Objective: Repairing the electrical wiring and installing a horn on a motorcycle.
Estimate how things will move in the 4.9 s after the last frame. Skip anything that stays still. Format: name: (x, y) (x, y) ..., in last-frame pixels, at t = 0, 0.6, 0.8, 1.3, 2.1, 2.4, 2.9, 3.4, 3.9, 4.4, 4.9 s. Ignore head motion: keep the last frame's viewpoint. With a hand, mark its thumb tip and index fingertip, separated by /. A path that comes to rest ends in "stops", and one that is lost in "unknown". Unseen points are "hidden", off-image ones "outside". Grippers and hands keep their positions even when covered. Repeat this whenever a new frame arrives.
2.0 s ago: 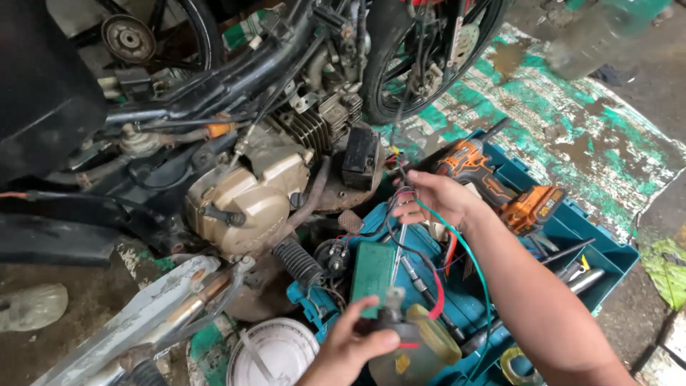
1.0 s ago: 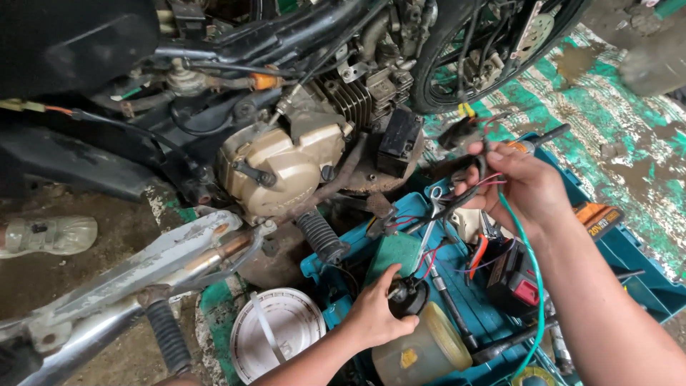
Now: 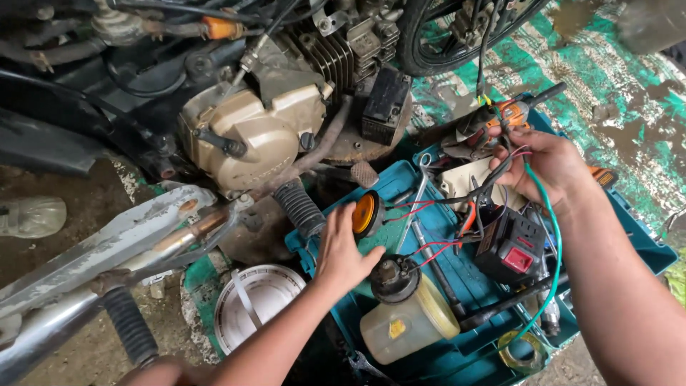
orange-faced round horn: (367, 213) (352, 205) (345, 204) (358, 220) (348, 219) (317, 227) (318, 245) (386, 276) (406, 308) (465, 301) (465, 294)
wiring harness with relay and red and green wires: (508, 161) (474, 170) (477, 177) (485, 176) (457, 164) (477, 171) (483, 182) stops
left hand: (381, 248)/(350, 201) (366, 234)/(343, 163) (350, 229)/(357, 155) (370, 253)/(369, 173) (364, 245)/(350, 170) (338, 251)/(312, 173) (328, 274)/(323, 202) (391, 299)/(378, 258) (433, 319)/(393, 298) (487, 317)/(454, 294) (487, 307)/(450, 288)
right hand: (516, 132)/(492, 128) (518, 162)/(494, 144) (385, 212)/(388, 215) (400, 222)/(391, 216) (381, 242)/(392, 239) (466, 250)/(460, 244) (508, 204)/(483, 213) (527, 251)/(512, 241) (508, 290)/(496, 253) (501, 280)/(497, 272) (491, 299)/(491, 290)

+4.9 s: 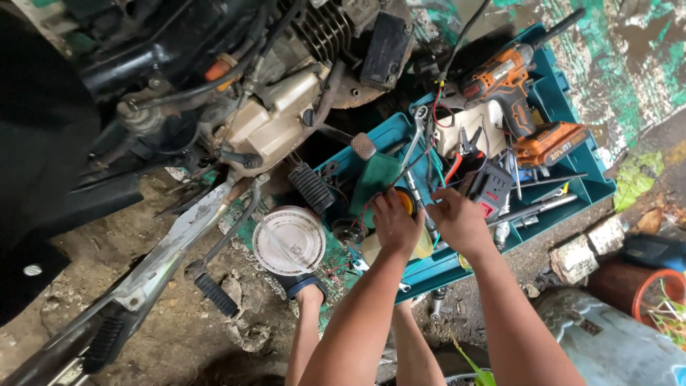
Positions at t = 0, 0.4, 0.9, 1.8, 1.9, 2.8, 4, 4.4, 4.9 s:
black round horn with metal bracket: (348, 232) hidden hidden hidden hidden hidden (354, 273) (346, 266) (340, 303)
wiring harness with relay and red and green wires: (431, 139) (431, 139) (446, 144) (450, 144) (445, 145) (443, 177) (398, 164) (420, 173) (410, 184)
left hand: (424, 210)/(391, 189) (378, 219)/(368, 208) (422, 149)/(423, 134) (423, 155)/(425, 138) (417, 157)/(421, 140) (360, 217)/(367, 184) (370, 224)/(367, 230) (360, 271)/(363, 238) (355, 300)/(363, 270)
right hand: (428, 211)/(431, 200) (417, 224)/(417, 213) (419, 226)/(416, 213) (483, 156)/(471, 161) (553, 151)/(549, 144) (442, 179)/(431, 180) (383, 250)/(355, 218) (373, 262)/(378, 262) (389, 272)/(378, 292)

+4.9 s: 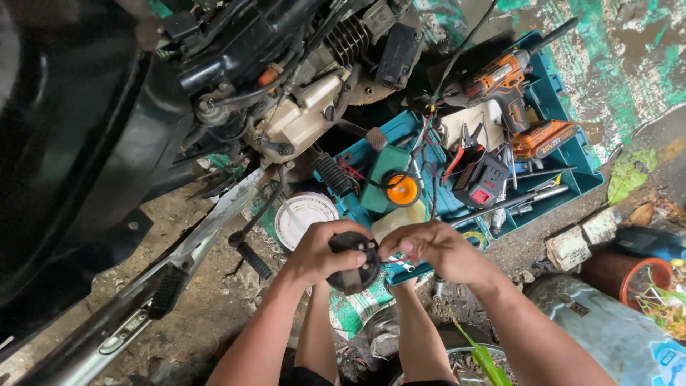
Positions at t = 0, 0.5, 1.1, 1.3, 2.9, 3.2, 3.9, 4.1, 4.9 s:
black round horn with metal bracket: (353, 263) (363, 283) (342, 217) (332, 210) (393, 117) (387, 114) hidden hidden hidden
wiring harness with relay and red and green wires: (432, 155) (463, 155) (477, 143) (467, 138) hidden hidden (385, 4) (376, 50) (351, 53)
left hand: (364, 264)/(372, 240) (373, 275)/(382, 251) (333, 199)/(332, 181) (314, 193)/(314, 178) (410, 133)/(388, 127) (412, 142)/(396, 131) (376, 120)/(403, 111) (365, 101)/(385, 79) (335, 50)/(349, 56)
right hand: (400, 239)/(386, 258) (388, 280)/(394, 295) (439, 229)/(439, 229) (530, 215)/(512, 217) unknown

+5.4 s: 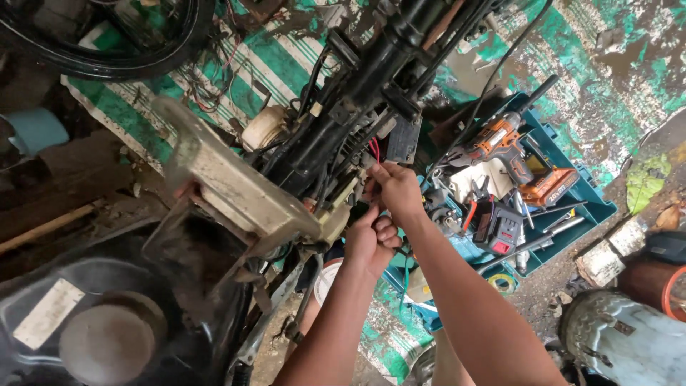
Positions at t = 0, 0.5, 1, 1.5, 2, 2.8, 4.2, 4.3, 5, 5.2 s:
wiring harness with relay and red and green wires: (378, 193) (390, 182) (397, 188) (380, 163) (398, 180) (410, 203) (401, 186) (403, 185) (424, 172) (428, 169)
left hand: (372, 199)/(376, 215) (379, 202)/(381, 193) (375, 182)/(375, 174) (380, 189)/(383, 183) unknown
right hand: (372, 166)/(367, 173) (380, 137)/(379, 147) (417, 188)/(416, 179) (375, 158)/(369, 153) (390, 181)/(389, 178) (399, 174)/(399, 171) (414, 172)/(414, 176) (420, 175)/(420, 175) (455, 171)/(461, 162) (452, 174)/(451, 160)

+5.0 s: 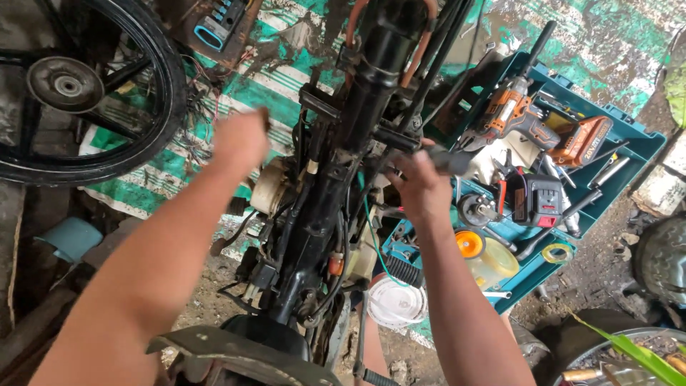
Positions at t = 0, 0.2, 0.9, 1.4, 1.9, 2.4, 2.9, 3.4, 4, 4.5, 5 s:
wiring harness with relay and red and green wires: (391, 163) (391, 160) (370, 150) (366, 168) (370, 172) (374, 161) (375, 155) (377, 152) (390, 148) (386, 170) (381, 175)
left hand: (258, 132)/(263, 132) (253, 117)/(253, 118) unknown
right hand: (415, 154)/(421, 143) (411, 160)/(406, 146) (406, 145)/(388, 140) (382, 154)/(377, 139) (391, 157)/(389, 155) (389, 154)/(388, 142) (391, 152)/(390, 142) (389, 154)/(388, 144) (420, 168)/(400, 137) (407, 202)/(398, 164) (402, 197)/(397, 165)

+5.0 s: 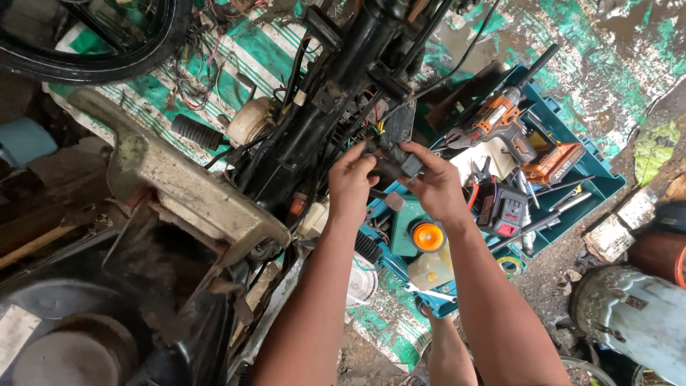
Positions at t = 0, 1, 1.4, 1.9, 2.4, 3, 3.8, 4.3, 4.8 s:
wiring harness with relay and red and green wires: (384, 152) (383, 149) (390, 132) (391, 147) (381, 156) (370, 145) (375, 145) (370, 146) (366, 148)
left hand: (372, 156)/(370, 144) (375, 163)/(377, 171) (440, 286)/(427, 301) (402, 315)/(378, 305) (373, 163)/(370, 149) (352, 183)/(350, 166) (348, 189)/(348, 178) (354, 170)/(343, 145) (385, 229)/(373, 206)
right hand: (399, 182)/(403, 145) (382, 146)/(391, 162) (399, 132)/(400, 142) (400, 177)/(396, 147) (382, 177)/(381, 149) (386, 151)/(379, 126) (394, 112)/(390, 119) (375, 147)/(378, 121) (366, 136)/(368, 118)

